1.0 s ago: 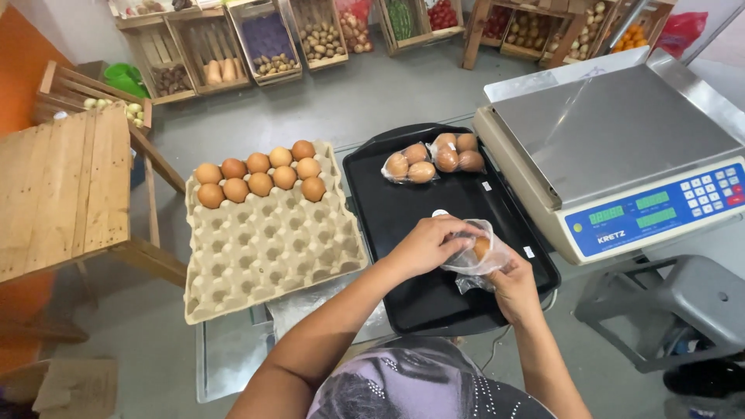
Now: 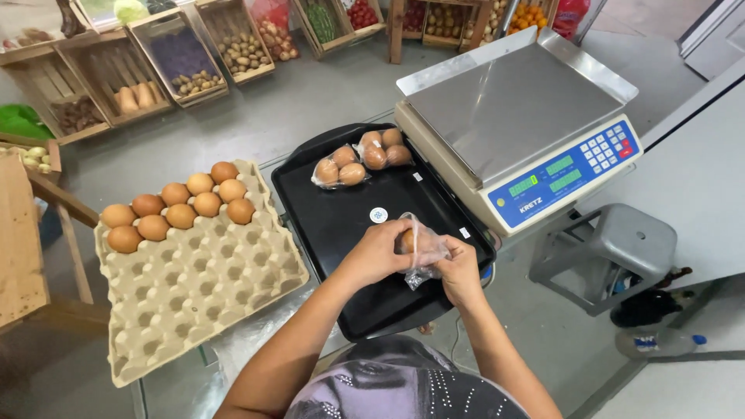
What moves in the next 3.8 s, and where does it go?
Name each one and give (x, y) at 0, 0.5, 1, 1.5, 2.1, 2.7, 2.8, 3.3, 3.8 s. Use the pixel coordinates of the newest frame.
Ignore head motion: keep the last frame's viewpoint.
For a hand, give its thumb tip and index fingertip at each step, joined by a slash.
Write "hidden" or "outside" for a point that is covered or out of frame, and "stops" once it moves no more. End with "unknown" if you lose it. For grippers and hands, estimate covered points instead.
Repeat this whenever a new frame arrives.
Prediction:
brown egg: (410, 241) (407, 228) (282, 176) (206, 223) (214, 222) stops
small clear plastic bag: (424, 250) (426, 248) (420, 240) (412, 243) (412, 239) (398, 245) (385, 254) (263, 330) (280, 333)
left hand: (429, 263)/(421, 229) (421, 242)/(412, 215) (300, 187)/(272, 159) (198, 221)/(197, 214) (375, 245)/(372, 224) (361, 267)/(356, 211) (354, 281)/(345, 224) (214, 372)/(186, 321) (265, 356)/(274, 337)
right hand: (418, 255)/(426, 245) (422, 253)/(430, 249) (425, 253)/(433, 238) (422, 254)/(425, 237) (413, 254)/(423, 236) (480, 255)/(479, 217) (439, 276)/(437, 230) (329, 341)/(308, 282) (321, 348)/(306, 297)

